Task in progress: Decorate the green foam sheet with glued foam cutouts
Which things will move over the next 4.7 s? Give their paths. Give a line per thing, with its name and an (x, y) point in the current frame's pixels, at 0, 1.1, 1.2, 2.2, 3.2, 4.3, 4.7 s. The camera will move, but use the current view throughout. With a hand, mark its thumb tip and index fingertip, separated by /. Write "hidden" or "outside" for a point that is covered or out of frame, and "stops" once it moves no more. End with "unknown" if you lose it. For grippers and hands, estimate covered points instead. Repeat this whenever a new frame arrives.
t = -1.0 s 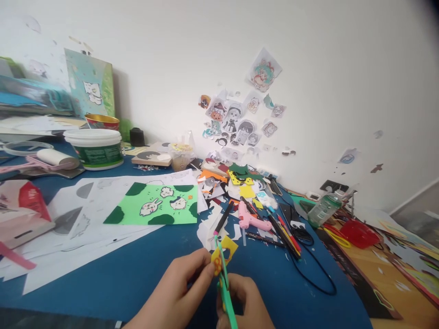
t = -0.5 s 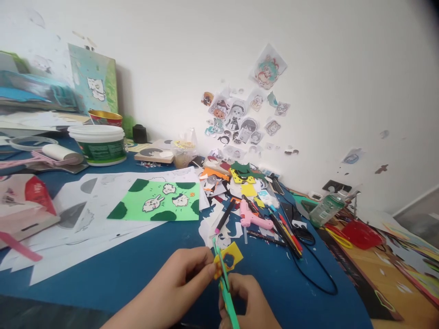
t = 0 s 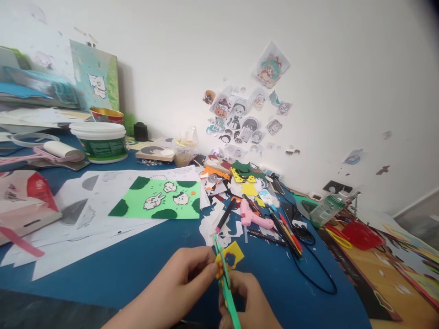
green plastic scissors: (224, 277) (222, 280) (222, 280) (225, 267) (224, 280) (237, 259) (223, 250)
yellow foam scrap with holes: (233, 255) (232, 260) (231, 262) (238, 261) (230, 275) (209, 257) (209, 257)
small orange and yellow foam cutout: (219, 268) (217, 274) (216, 274) (221, 253) (218, 266) (207, 227) (206, 227)
left hand: (220, 262)/(203, 284) (221, 269)/(204, 291) (220, 270)/(202, 292) (224, 256)/(211, 279) (220, 264)/(204, 289) (211, 228)/(205, 242) (209, 230)/(206, 242)
right hand: (212, 328)/(223, 302) outside/(217, 299) outside/(218, 301) (211, 305)/(218, 289) (217, 326)/(219, 297) (244, 288)/(240, 249) (226, 232)/(221, 235)

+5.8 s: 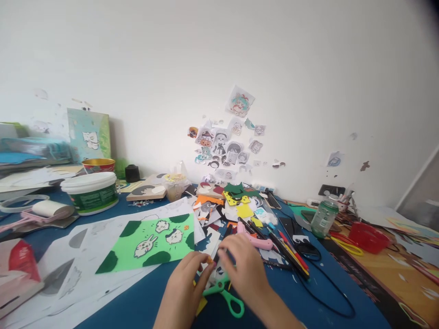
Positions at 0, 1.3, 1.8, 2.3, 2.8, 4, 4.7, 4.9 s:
small orange and yellow foam cutout: (209, 260) (210, 248) (210, 250) (213, 255) (211, 256) hidden (129, 244) (130, 243)
pink hot glue gun: (254, 239) (243, 245) (241, 244) (240, 245) (251, 231) (240, 244) stops
left hand: (213, 264)/(212, 263) (209, 241)/(214, 257) (210, 243)/(214, 259) (213, 248)/(211, 263) (211, 247)/(208, 264) unknown
right hand: (228, 247)/(222, 247) (244, 248)/(242, 254) (244, 248)/(246, 254) (241, 249)/(247, 255) (247, 230)/(251, 233) (246, 229)/(245, 237) stops

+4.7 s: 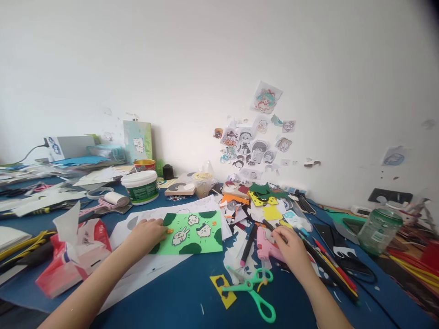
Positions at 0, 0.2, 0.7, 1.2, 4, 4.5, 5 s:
left hand: (166, 234)/(168, 233) (166, 233)/(172, 231) (165, 225)/(171, 227) (177, 216)/(183, 212) (294, 292)/(298, 264) (263, 302)/(278, 281) unknown

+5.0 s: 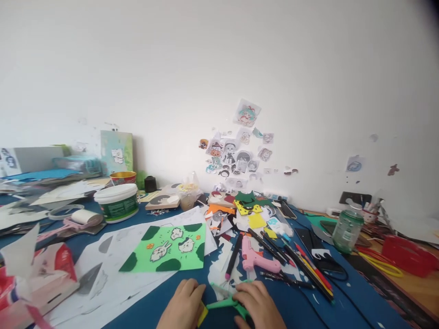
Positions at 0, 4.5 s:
green plastic scissors: (230, 302) (237, 297)
green foam sheet with cartoon cutouts: (168, 248) (174, 239)
right hand: (239, 314)/(231, 300) (249, 300)/(237, 299)

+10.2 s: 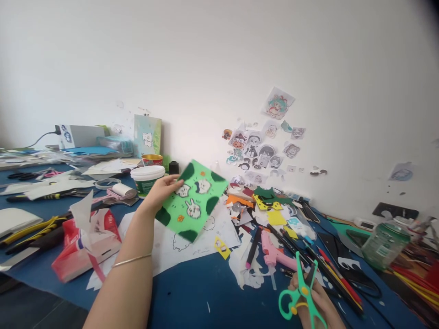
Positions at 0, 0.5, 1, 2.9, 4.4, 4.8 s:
green plastic scissors: hidden hidden (303, 291) (305, 212) (306, 209) (297, 209)
small orange and yellow foam cutout: (180, 218) (166, 191) (162, 228) (165, 226) hidden hidden
green foam sheet with cartoon cutouts: (191, 200) (160, 173) (180, 222) (192, 214) stops
left hand: (184, 182)/(184, 177) (148, 174)/(148, 171) (180, 196)/(180, 191) (268, 204)/(266, 198) (273, 209)/(272, 204) (266, 201)/(265, 196)

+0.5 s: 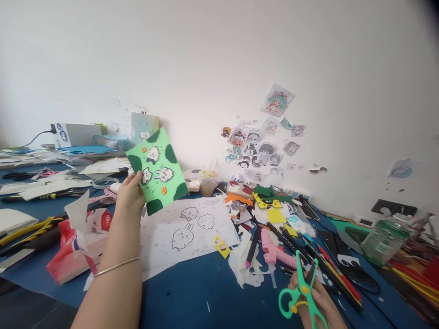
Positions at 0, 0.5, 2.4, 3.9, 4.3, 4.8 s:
green plastic scissors: hidden (303, 289) (305, 209) (305, 207) (297, 207) (299, 210)
small orange and yellow foam cutout: (164, 190) (161, 228) (163, 226) hidden hidden hidden
green foam sheet with cartoon cutouts: (157, 172) (178, 222) (191, 213) stops
dark green foam scrap: (264, 193) (264, 193) (264, 193) (268, 187) (270, 186) (261, 193)
left hand: (145, 173)/(145, 170) (179, 195)/(178, 189) (267, 202)/(266, 196) (273, 207)/(271, 201) (265, 199)/(264, 194) (258, 201)/(256, 200)

